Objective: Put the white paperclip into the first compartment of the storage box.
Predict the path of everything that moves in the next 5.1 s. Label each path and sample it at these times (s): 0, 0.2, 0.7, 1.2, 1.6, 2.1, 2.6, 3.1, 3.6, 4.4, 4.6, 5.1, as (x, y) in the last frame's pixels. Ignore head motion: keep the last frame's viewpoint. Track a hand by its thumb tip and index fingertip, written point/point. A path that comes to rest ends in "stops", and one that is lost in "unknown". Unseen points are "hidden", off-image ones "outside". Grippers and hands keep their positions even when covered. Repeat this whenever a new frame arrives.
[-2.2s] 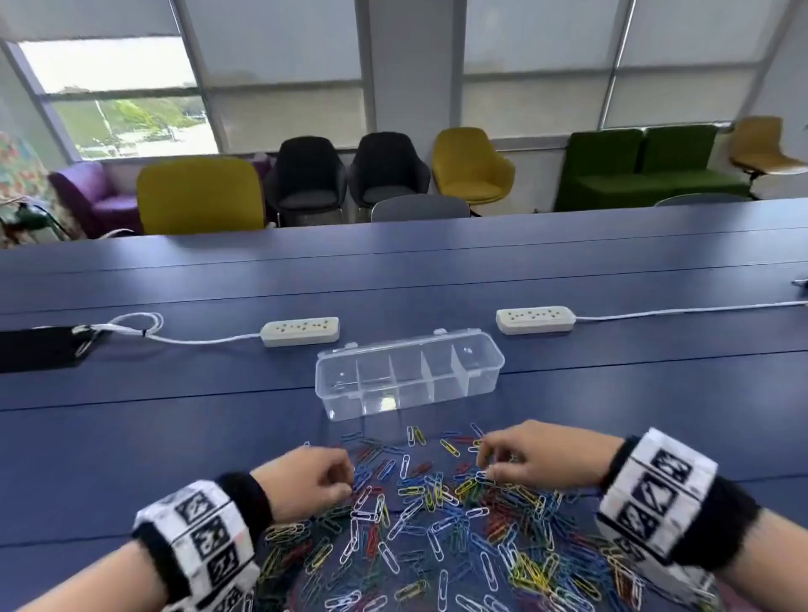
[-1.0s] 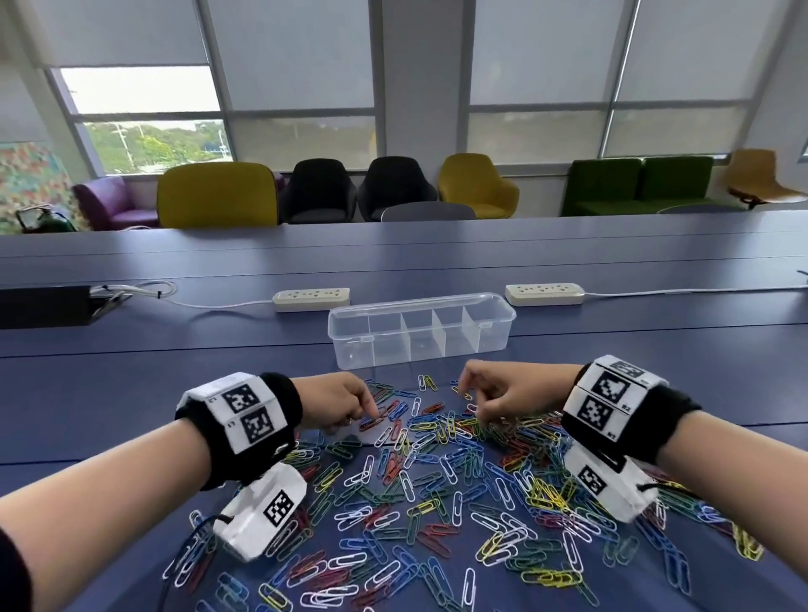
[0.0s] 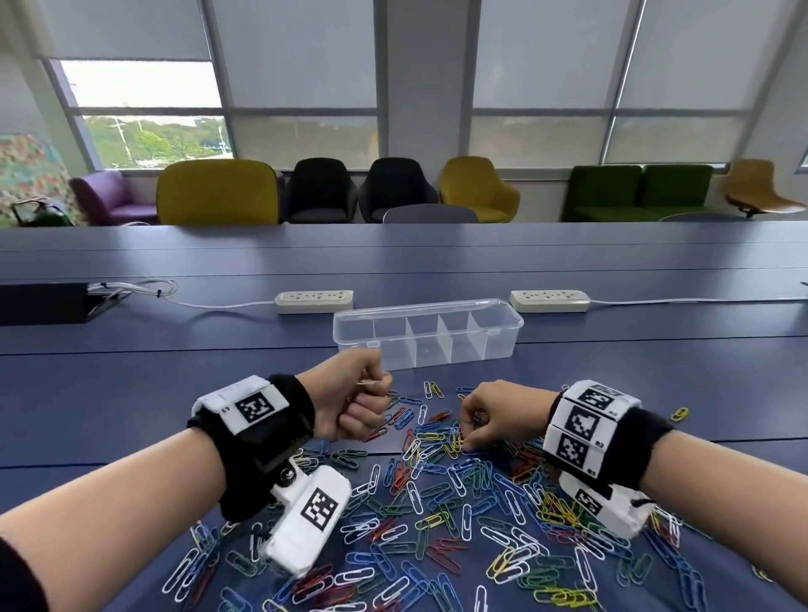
white paperclip: (366, 382) (373, 401) hidden hidden hidden hidden hidden hidden hidden hidden hidden hidden
white paperclip: hidden hidden hidden hidden hidden (360, 376) (343, 371) hidden hidden hidden hidden hidden
white paperclip: hidden hidden (396, 445) (395, 443) (407, 421) (425, 391) hidden hidden hidden hidden hidden hidden
left hand: (382, 381)/(369, 381) (380, 400)/(369, 396) (386, 427)/(376, 431) (377, 476)/(364, 464) (377, 452)/(346, 459) (373, 369)/(369, 370) (360, 364)/(346, 368) (360, 370)/(338, 388) (381, 379)/(414, 381) (377, 391)/(369, 395) (369, 413)/(370, 403) (361, 424)/(359, 413)
right hand: (459, 448)/(466, 439) (461, 441)/(476, 440) (473, 416)/(483, 420) (386, 432)/(407, 440) (393, 400)/(409, 409) (422, 374)/(443, 394) (408, 393)/(422, 408) (404, 455)/(415, 447) (365, 393)/(368, 388) (432, 396)/(426, 386) (432, 395)/(432, 390) (432, 404)/(434, 398)

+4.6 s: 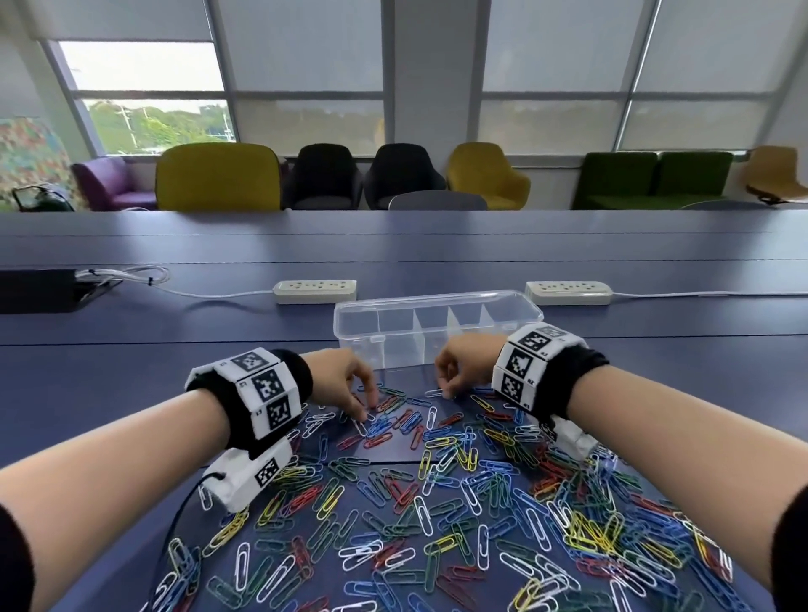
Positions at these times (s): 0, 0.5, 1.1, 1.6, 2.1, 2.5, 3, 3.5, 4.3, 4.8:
bunch of white paperclips: hidden hidden hidden (319, 377) (244, 381) (240, 375) (234, 366) (228, 358) (207, 364) (276, 378)
white paperclip: (434, 392) (436, 405) (414, 382) (390, 358) hidden hidden hidden hidden hidden hidden
left hand: (373, 415)/(374, 404) (364, 427)/(362, 414) (368, 402)/(349, 410) (339, 366)/(326, 365) (277, 341)/(256, 356) (298, 427)/(276, 429) (304, 434)/(287, 436) (256, 340)/(242, 342) (240, 346)/(218, 349) (290, 355)/(310, 346)
right hand: (442, 396)/(442, 390) (442, 406)/(445, 400) (429, 412)/(430, 407) (395, 364)/(403, 357) (312, 376)/(318, 372) (312, 427)/(319, 418) (334, 399)/(350, 402) (327, 358)/(325, 381) (319, 398)/(348, 396) (335, 352)/(354, 357)

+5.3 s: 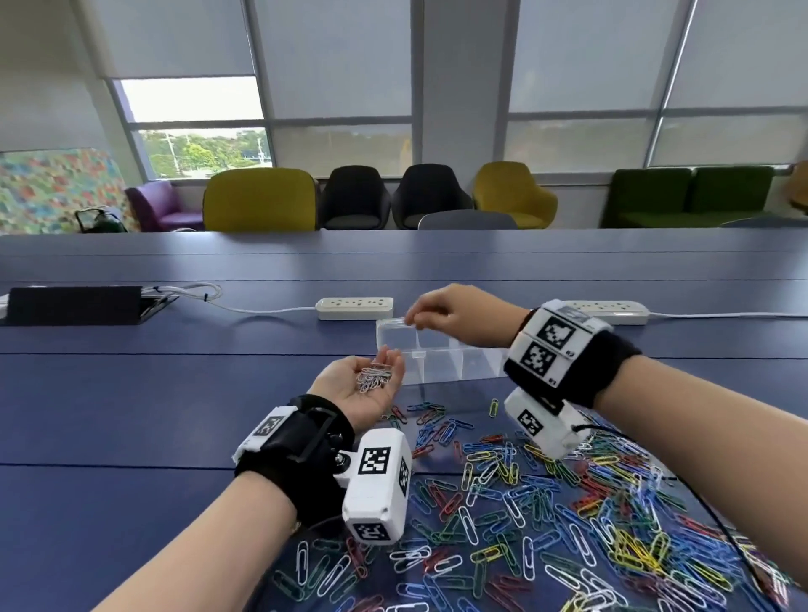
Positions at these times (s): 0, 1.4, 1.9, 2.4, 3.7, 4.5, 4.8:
bunch of white paperclips: (372, 377) (412, 378) stops
bunch of white paperclips: hidden hidden hidden hidden hidden (307, 404) (331, 423)
white paperclip: hidden hidden hidden hidden hidden (381, 412) (369, 397)
left hand: (379, 361)/(389, 349) (381, 310)/(389, 316) (264, 512)/(290, 481) (280, 426)/(287, 433) (295, 430)/(309, 454) (319, 394)/(309, 397) (339, 401)/(334, 398)
right hand: (412, 318)/(404, 322) (489, 361)/(471, 362) (346, 459)/(336, 456) (342, 463)/(355, 451) (340, 470)/(350, 465) (386, 407)/(390, 403) (375, 401)/(382, 397)

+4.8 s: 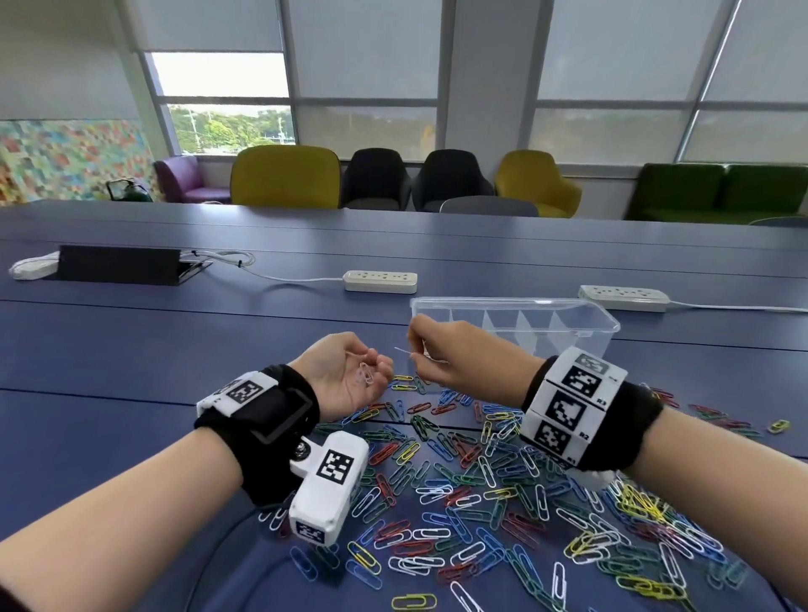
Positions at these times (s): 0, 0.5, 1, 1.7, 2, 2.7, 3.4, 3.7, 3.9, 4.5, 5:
bunch of white paperclips: (365, 374) (351, 376) hidden hidden hidden (281, 413) hidden hidden hidden (279, 381) (309, 389)
left hand: (372, 355)/(370, 351) (364, 352)/(372, 347) (318, 499)/(276, 491) (298, 500)/(282, 490) (289, 468)/(262, 477) (293, 406)/(284, 416) (326, 475)/(302, 481) (341, 474)/(323, 463) (336, 466)/(321, 467) (294, 377)/(280, 382) (303, 389)/(303, 376)
right hand: (408, 354)/(414, 351) (352, 341)/(351, 339) (357, 498)/(352, 484) (366, 461)/(353, 451) (350, 443)/(336, 463) (351, 444)/(347, 439) (345, 434)/(345, 433) (346, 459)/(347, 443) (355, 449)/(357, 443) (320, 467)/(333, 455) (355, 385)/(369, 381)

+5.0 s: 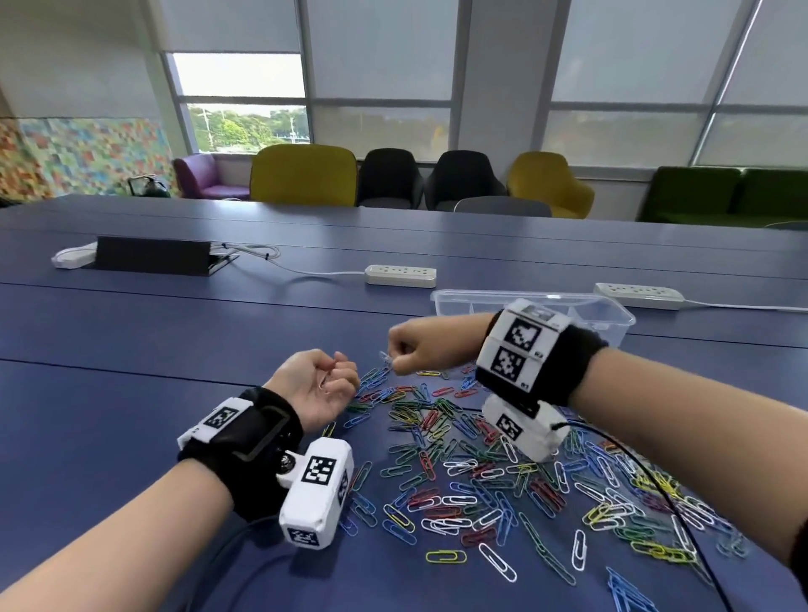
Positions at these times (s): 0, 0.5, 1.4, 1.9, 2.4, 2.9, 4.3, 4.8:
bunch of white paperclips: (345, 368) (366, 377) hidden hidden hidden (403, 398) hidden (430, 363)
left hand: (339, 368)/(339, 356) (375, 354)/(383, 352) (423, 495)/(428, 482) (429, 492)/(420, 476) (419, 487)/(409, 483) (430, 388)/(427, 389) (462, 435)/(447, 427) (436, 364)/(430, 365)
right hand: (388, 365)/(400, 362) (371, 340)/(366, 338) (450, 526)/(454, 512) (457, 516)/(462, 507) (467, 472)/(472, 472) (489, 410)/(490, 439) (481, 465)/(485, 461) (523, 393)/(537, 389)

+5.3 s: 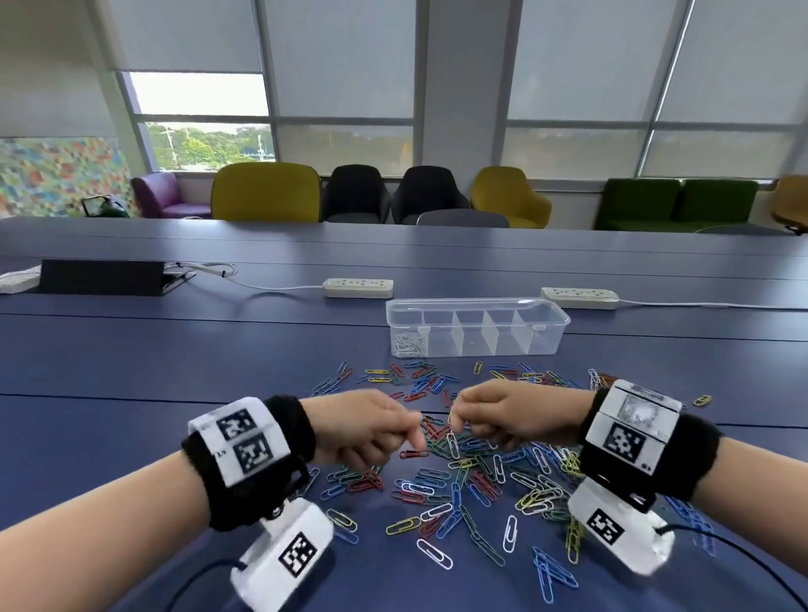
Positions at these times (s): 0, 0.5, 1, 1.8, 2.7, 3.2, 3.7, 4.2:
bunch of white paperclips: (369, 371) (366, 376) (364, 381) (388, 370) (412, 342) stops
white paperclip: (434, 554) (436, 560) (365, 377) hidden hidden hidden hidden hidden
left hand: (424, 410)/(419, 442) (435, 554)/(430, 544) (385, 366)/(370, 372) (395, 351)/(409, 343) (421, 306)/(427, 309) (422, 351)/(414, 357) (422, 488)/(414, 483) (436, 439)/(456, 446)
right hand: (452, 407)/(460, 431) (441, 504)/(442, 498) (465, 390)/(485, 397) (399, 301)/(390, 309) (463, 337)/(456, 328) (464, 409)/(446, 412) (445, 432)/(449, 423) (495, 465)/(489, 454)

